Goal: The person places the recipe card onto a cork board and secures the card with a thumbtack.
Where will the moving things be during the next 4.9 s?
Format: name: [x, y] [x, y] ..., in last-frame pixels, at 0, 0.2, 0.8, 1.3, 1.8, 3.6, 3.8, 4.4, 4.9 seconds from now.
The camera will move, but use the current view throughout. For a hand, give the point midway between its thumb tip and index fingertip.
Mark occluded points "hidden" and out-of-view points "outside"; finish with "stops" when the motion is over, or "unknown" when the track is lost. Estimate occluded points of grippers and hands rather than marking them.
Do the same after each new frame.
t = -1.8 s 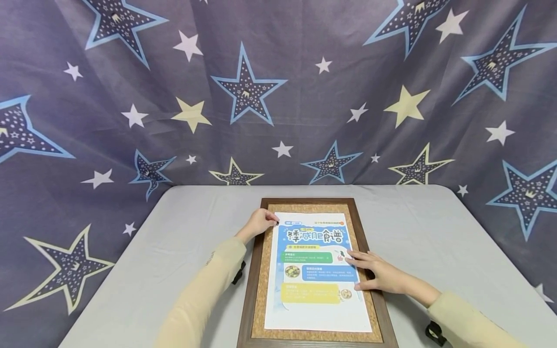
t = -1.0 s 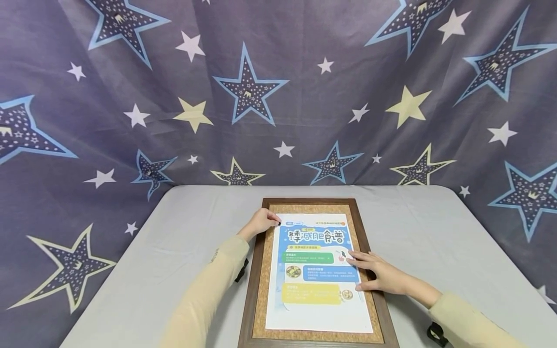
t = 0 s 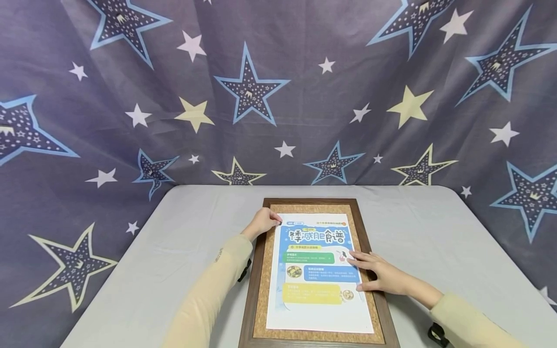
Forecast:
left hand: [275, 221] [275, 221] [275, 221] [274, 222] [275, 222] [258, 228] [253, 229] [241, 238] [237, 244]

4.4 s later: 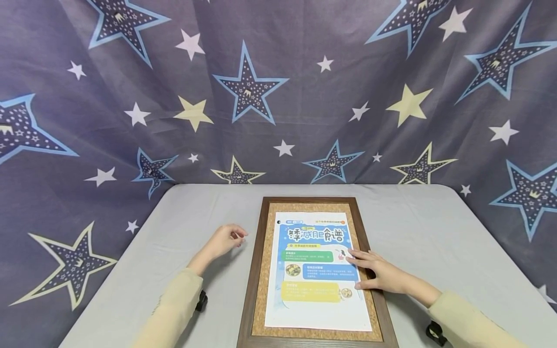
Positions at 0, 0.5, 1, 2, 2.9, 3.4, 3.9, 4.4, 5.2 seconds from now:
pink thumbtack: hidden hidden hidden hidden hidden hidden [241, 241] [250, 242] [269, 250]
left hand: [240, 237] [236, 243] [235, 246] [234, 245] [235, 244] [235, 242] [237, 240] [245, 240] [264, 247]

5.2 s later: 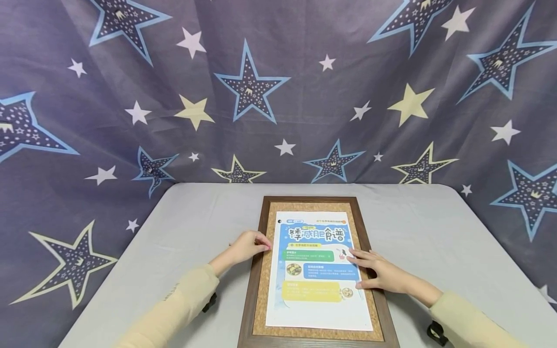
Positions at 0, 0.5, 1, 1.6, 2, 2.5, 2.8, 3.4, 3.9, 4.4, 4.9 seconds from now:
pink thumbtack: [270, 249] [283, 256] [296, 266] [311, 276] [319, 283] [332, 292] [340, 298] [355, 310] [359, 316] stops
left hand: [265, 246] [278, 254] [290, 263] [307, 274] [314, 280] [328, 290] [335, 296] [348, 307] [353, 314] stops

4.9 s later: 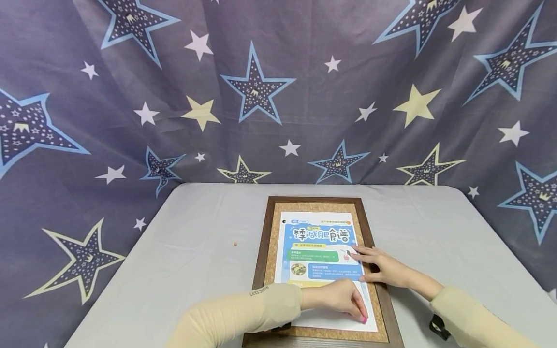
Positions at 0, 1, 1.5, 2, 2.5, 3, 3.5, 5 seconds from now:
left hand: [359, 318] [359, 319] [359, 319] [359, 318] [359, 318] [359, 318] [355, 313] [287, 253]

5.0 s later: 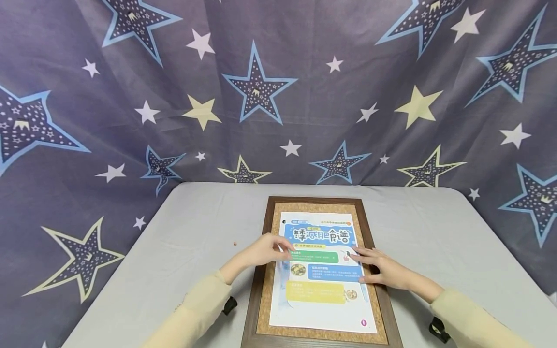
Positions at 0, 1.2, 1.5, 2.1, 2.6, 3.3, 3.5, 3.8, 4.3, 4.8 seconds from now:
left hand: [287, 253] [245, 239] [237, 239] [230, 239] stops

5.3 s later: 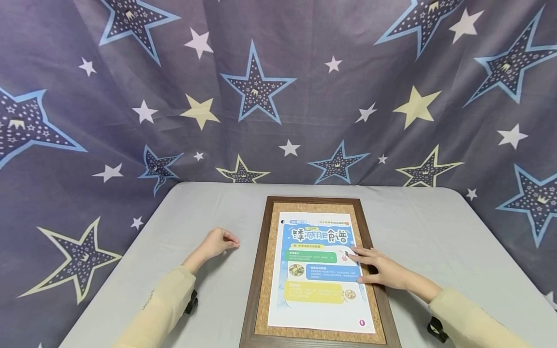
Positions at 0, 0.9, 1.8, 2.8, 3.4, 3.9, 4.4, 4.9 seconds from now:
small orange thumbtack: [238, 246] [253, 255] [264, 267] [274, 291] [275, 304] [275, 310] [275, 313] [275, 315]
left hand: [233, 243] [248, 253] [259, 265] [269, 289] [270, 300] [270, 306] [271, 309] [271, 311]

